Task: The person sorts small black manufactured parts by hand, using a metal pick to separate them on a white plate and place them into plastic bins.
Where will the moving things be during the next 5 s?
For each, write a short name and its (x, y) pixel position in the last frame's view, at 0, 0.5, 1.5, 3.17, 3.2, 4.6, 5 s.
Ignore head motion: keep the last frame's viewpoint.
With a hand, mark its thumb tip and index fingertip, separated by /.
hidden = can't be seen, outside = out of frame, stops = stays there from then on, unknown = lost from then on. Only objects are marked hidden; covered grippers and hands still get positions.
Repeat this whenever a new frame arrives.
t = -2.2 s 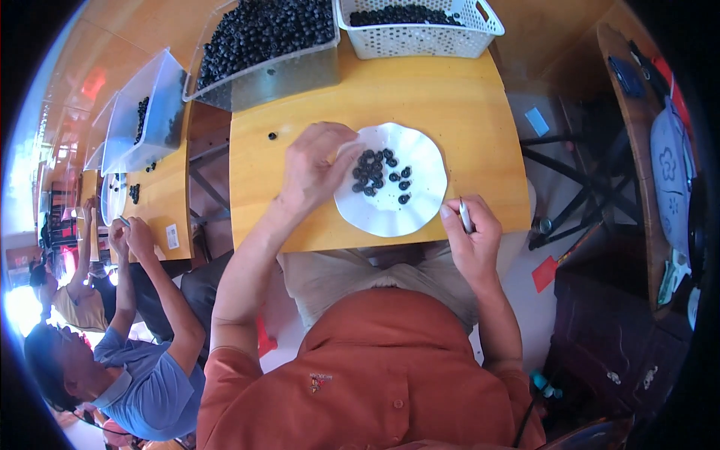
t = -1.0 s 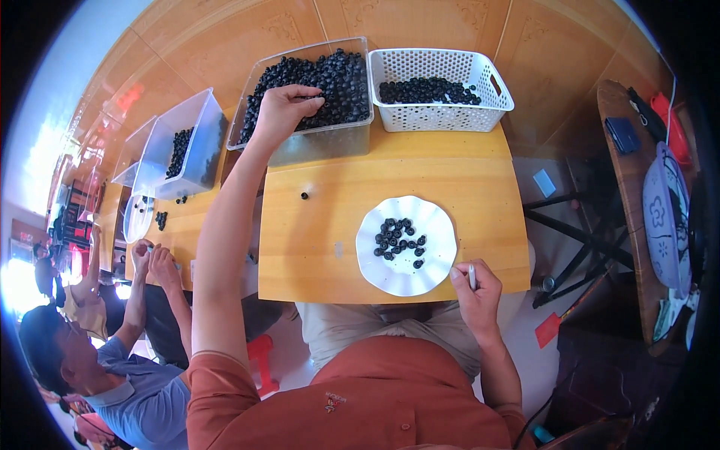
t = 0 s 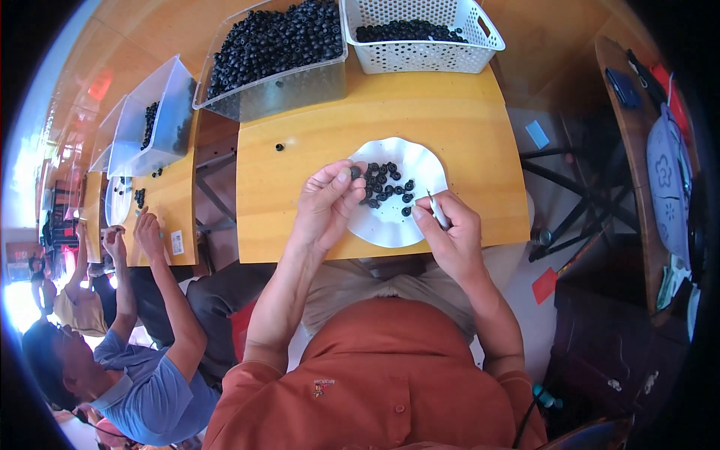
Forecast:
metal pick with silver handle: (439, 211) (414, 210) (392, 220) (434, 208) (436, 207) (458, 218) (458, 216)
small round black part: (354, 172) (360, 186) (368, 210) (355, 202) (355, 200) hidden hidden
left hand: (342, 172)/(349, 162) (350, 189)/(352, 177) (356, 213)/(357, 201) (347, 207)/(344, 197) (347, 205)/(345, 195) (303, 48)/(296, 37) (319, 60)/(320, 51)
right hand: (418, 209)/(425, 209) (400, 216)/(405, 201) (386, 227)/(386, 210) (420, 206)/(420, 193) (422, 206)/(422, 193) (456, 221)/(455, 211) (457, 220)/(454, 213)

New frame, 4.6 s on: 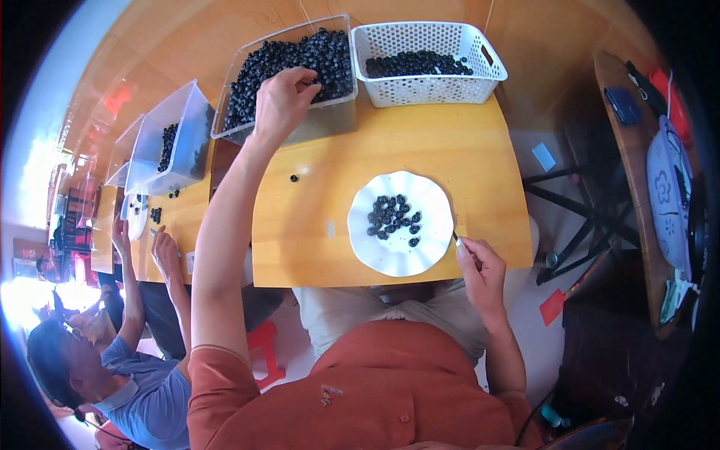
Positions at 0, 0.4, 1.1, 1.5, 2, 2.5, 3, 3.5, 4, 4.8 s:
metal pick with silver handle: (462, 246) (463, 245) (459, 244) (457, 242) (432, 238) (405, 246) (404, 247) (406, 247) (413, 236) (441, 239)
small round black part: hidden hidden (321, 75) (320, 132) (360, 205) (382, 231) (382, 235) (383, 235) (378, 256) (373, 234)
left hand: (316, 83)/(309, 72) (331, 93)/(332, 84) (320, 72)/(313, 80) (313, 137)/(318, 122) (349, 209)/(348, 198) (369, 235)/(371, 222) (370, 239)/(372, 227) (370, 237)/(374, 228) (370, 253)/(371, 245) (366, 242)/(364, 230)
right hand: (460, 250)/(459, 240) (461, 249)/(458, 242) (457, 247)/(453, 242) (454, 248)/(451, 243) (421, 241)/(418, 230) (396, 249)/(397, 233) (396, 252)/(399, 237) (397, 251)/(400, 235) (407, 240)/(408, 226) (435, 243)/(435, 231)

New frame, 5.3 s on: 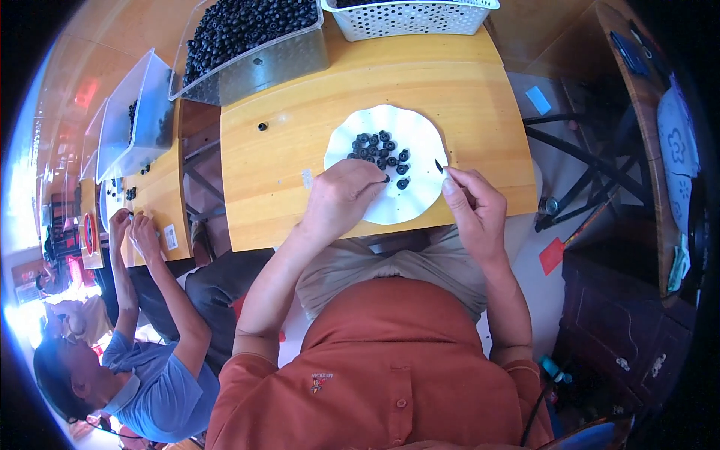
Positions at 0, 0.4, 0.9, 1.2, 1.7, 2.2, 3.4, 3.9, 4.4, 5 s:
metal pick with silver handle: (452, 180) (456, 182) (463, 182) (458, 178) (457, 179) (451, 180) (407, 187) (399, 194) (396, 198) (420, 182)
small round black part: hidden hidden hidden hidden (296, 13) (305, 78) (359, 163) (370, 179) (369, 187) (354, 200)
left hand: (379, 185)/(379, 178) (334, 99)/(331, 92) (310, 29)/(311, 19) (309, 29)/(309, 22) (291, 17)/(293, 14) (297, 84)/(300, 66) (358, 171)/(351, 155) (368, 188)/(358, 175) (366, 195)/(356, 183) (353, 207)/(322, 196)
right hand: (447, 184)/(445, 173) (454, 188)/(452, 176) (463, 189)/(458, 181) (459, 185)/(453, 177) (456, 185)/(449, 178) (451, 186)/(445, 179) (405, 194)/(403, 180) (391, 201)/(391, 182) (388, 203)/(389, 186) (413, 185)/(410, 170)

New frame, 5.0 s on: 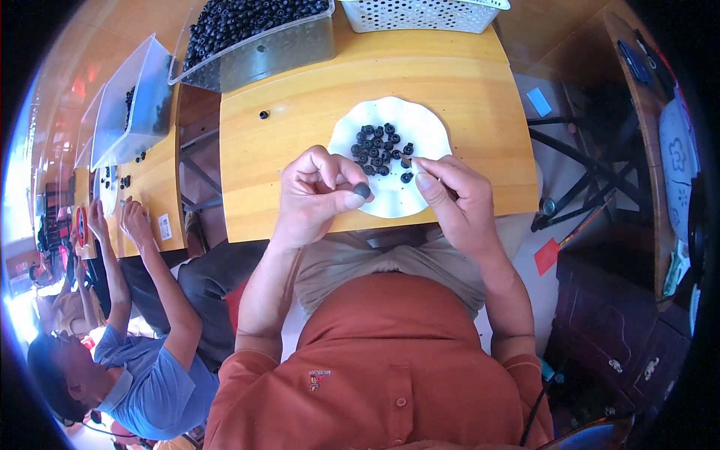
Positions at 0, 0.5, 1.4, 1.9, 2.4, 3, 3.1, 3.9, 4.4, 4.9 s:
metal pick with silver handle: (428, 174) (406, 187) (453, 180) (469, 189) (468, 189) (459, 185) (458, 186) (436, 177) (413, 177) (402, 188)
small round black part: (361, 190) (375, 191) (390, 164) hidden hidden hidden hidden hidden hidden hidden
small round black part: hidden hidden hidden hidden hidden outside outside (347, 122) (369, 154) (379, 173)
left hand: (360, 198)/(328, 185) (373, 196)/(346, 187) (383, 174)/(379, 165) (324, 61)/(317, 50) (325, 13)/outside (303, 3)/outside (297, 3)/outside (335, 125)/(338, 117) (360, 159)/(363, 144) (369, 179)/(371, 164)
right hand: (421, 177)/(418, 162) (397, 196)/(396, 179) (439, 188)/(434, 176) (455, 194)/(451, 183) (455, 196)/(451, 185) (446, 193)/(442, 182) (445, 194)/(441, 183) (421, 183)/(418, 172) (402, 188)/(403, 170) (395, 194)/(395, 175)

